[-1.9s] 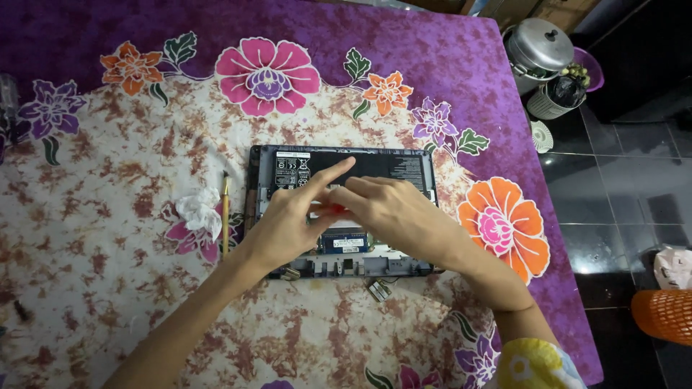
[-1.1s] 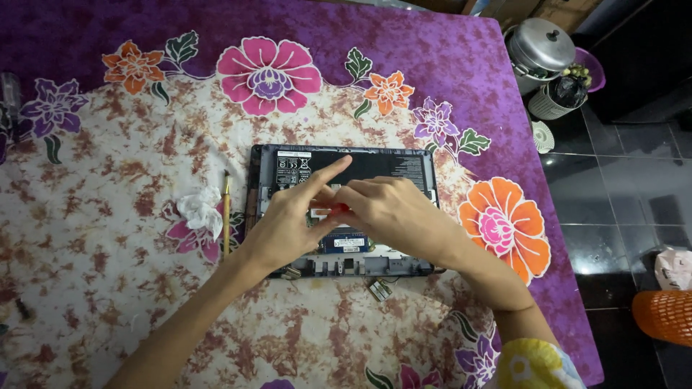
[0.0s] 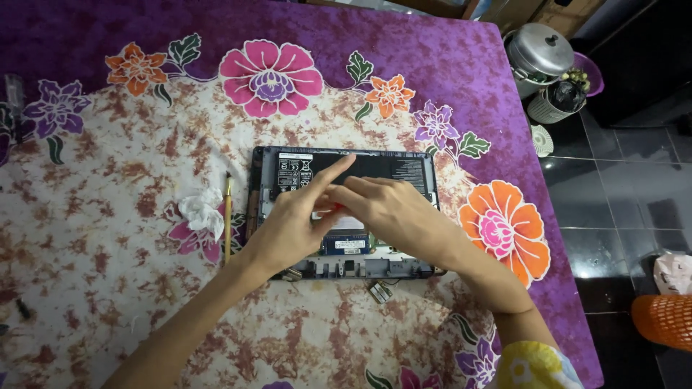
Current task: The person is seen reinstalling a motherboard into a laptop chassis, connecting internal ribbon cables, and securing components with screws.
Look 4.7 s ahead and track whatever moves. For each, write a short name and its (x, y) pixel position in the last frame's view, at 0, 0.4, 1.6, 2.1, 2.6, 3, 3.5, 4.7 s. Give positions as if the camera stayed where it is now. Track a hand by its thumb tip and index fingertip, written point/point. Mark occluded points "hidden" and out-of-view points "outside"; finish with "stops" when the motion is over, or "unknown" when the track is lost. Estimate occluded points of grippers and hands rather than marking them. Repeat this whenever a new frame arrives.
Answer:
red-handled screwdriver: (340, 207) (340, 209) (375, 203) (378, 206) (376, 210) (377, 213) (379, 211) (380, 207)
left hand: (336, 217)/(350, 156) (338, 214)/(348, 150) (337, 225)/(343, 215) (344, 229)/(347, 217) (346, 236)/(343, 220) (346, 241)/(341, 230) (346, 237)/(339, 236) (345, 230)/(339, 220)
right hand: (338, 209)/(329, 199) (337, 209)/(334, 202) (403, 200)/(397, 182) (403, 202)/(398, 183) (398, 213)/(399, 192) (402, 216)/(400, 195) (401, 218)/(398, 194) (403, 215)/(403, 191)

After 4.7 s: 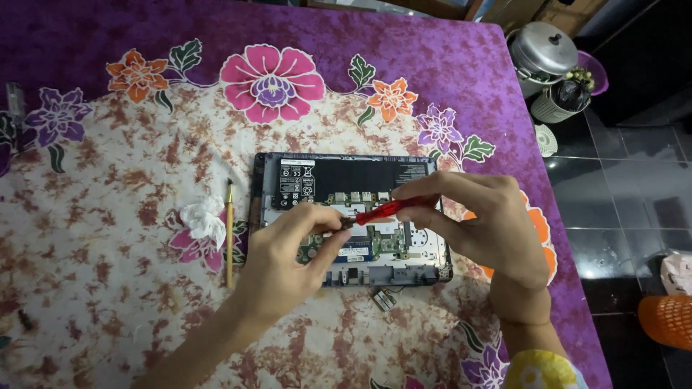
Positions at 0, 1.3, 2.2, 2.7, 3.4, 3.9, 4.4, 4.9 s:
red-handled screwdriver: (378, 213) (360, 219) (355, 213) (365, 214) (366, 215) (364, 215) (408, 210) (393, 224)
left hand: (344, 236)/(338, 225) (328, 214)/(327, 210) (317, 206)/(320, 204) (325, 214)/(328, 202) (323, 209)/(328, 207) (322, 207)/(325, 199) (330, 221)/(325, 210) (335, 228)/(328, 218)
right hand: (401, 220)/(400, 196) (363, 233)/(368, 216) (363, 230)/(367, 214) (375, 241)/(379, 212) (376, 236)/(381, 212) (371, 230)/(367, 215) (418, 232)/(438, 204) (409, 245)/(421, 219)

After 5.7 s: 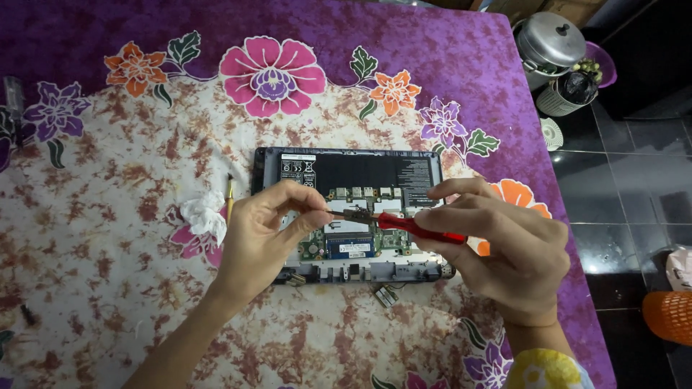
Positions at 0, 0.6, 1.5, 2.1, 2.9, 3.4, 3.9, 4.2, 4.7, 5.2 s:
red-handled screwdriver: (396, 223) (398, 223) (396, 207) (320, 205) (319, 207) (315, 210) (315, 192) (314, 182) hidden hidden
left hand: (330, 222)/(325, 211) (326, 226)/(324, 211) (320, 217)/(321, 184) (282, 222)/(304, 217) (282, 225)/(304, 219) (281, 225)/(303, 219) (318, 212)/(317, 189) (308, 196)/(310, 163) (323, 208)/(315, 151) (312, 211)/(312, 145)
right hand: (413, 239)/(432, 225) (420, 242)/(439, 226) (410, 216)/(426, 201) (329, 204)/(323, 201) (326, 206)/(318, 202) (311, 215)/(312, 212) (315, 197)/(318, 188) (311, 181)/(319, 175) (315, 196)/(323, 193) (310, 207)/(313, 203)

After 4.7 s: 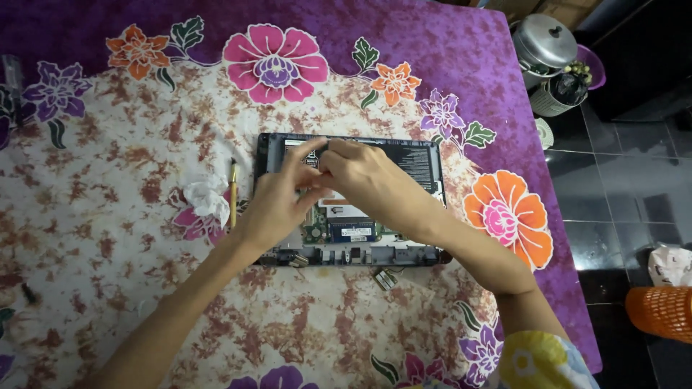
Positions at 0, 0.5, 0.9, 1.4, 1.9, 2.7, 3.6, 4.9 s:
left hand: (326, 193)/(320, 136) (315, 196)/(318, 129) (320, 192)/(321, 127) (317, 198)/(317, 126) (328, 200)/(325, 128) (322, 201)/(325, 134) (326, 200)/(331, 145) (319, 194)/(335, 136)
right hand: (319, 179)/(328, 177) (315, 190)/(318, 186) (318, 191)/(314, 186) (315, 192)/(307, 185) (321, 194)/(324, 186) (318, 197)/(323, 187) (321, 193)/(322, 182) (328, 183)/(324, 172)

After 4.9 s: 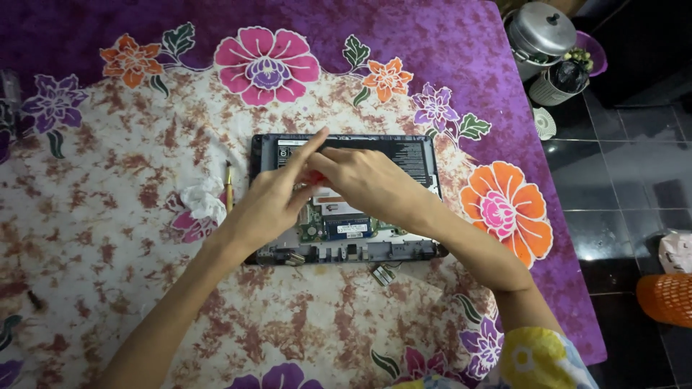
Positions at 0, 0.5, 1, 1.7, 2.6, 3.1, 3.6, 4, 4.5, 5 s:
red-handled screwdriver: (316, 176) (271, 150) (206, 194) (206, 208) (203, 233) stops
green laptop motherboard: (349, 209) (349, 209) (343, 205) (343, 209) (292, 205) (313, 217) (312, 222) (309, 224) (310, 226) (337, 221)
thin wooden paintbrush: (229, 194) (229, 194) (229, 194) (229, 194) (229, 194) (229, 194) (207, 216) (263, 185) (305, 188) (369, 147)
left hand: (312, 191)/(324, 133) (280, 158)/(274, 91) (223, 205)/(206, 155) (207, 223)/(205, 175) (319, 249)/(285, 277) (319, 250)/(316, 245) (316, 258)/(298, 278) (319, 261)/(318, 279) (318, 262)/(305, 276) (341, 260)/(326, 270)
right hand: (320, 180)/(316, 169) (317, 192)/(289, 140) (368, 243)/(334, 175) (374, 248)/(342, 174) (322, 256)/(305, 170) (218, 176)/(214, 183) (228, 184)/(215, 183) (282, 223)/(277, 217) (299, 216)/(289, 214) (331, 185)/(324, 179)

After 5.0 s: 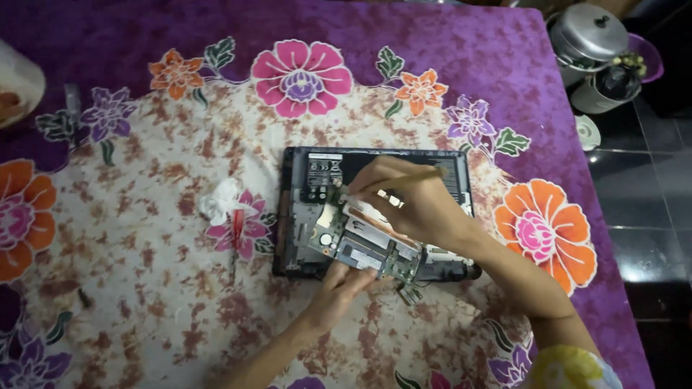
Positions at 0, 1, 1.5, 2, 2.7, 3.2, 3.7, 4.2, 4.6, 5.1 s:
green laptop motherboard: (367, 234) (360, 238) (350, 238) (354, 240) (344, 237) (342, 234) (340, 236) (336, 234) (339, 231) (240, 203)
thin wooden paintbrush: (398, 182) (404, 186) (419, 177) (425, 181) (433, 185) (431, 192) (433, 198) (427, 234) (404, 231) (426, 193)
left hand: (369, 274)/(353, 283) (359, 275)/(366, 267) (350, 278)/(338, 289) (355, 283)/(357, 260) (341, 279)/(339, 277) (335, 278)/(318, 289) (332, 281)/(317, 292) (330, 277)/(318, 288) (338, 275)/(338, 266) (252, 249)/(244, 281)
right hand: (360, 202)/(354, 196) (371, 200)/(364, 201) (391, 203)/(381, 206) (396, 201)/(387, 200) (400, 212)/(390, 216) (409, 212)/(401, 210) (414, 208)/(423, 212) (418, 254)/(409, 259) (383, 249)/(377, 248) (394, 213)/(385, 217)

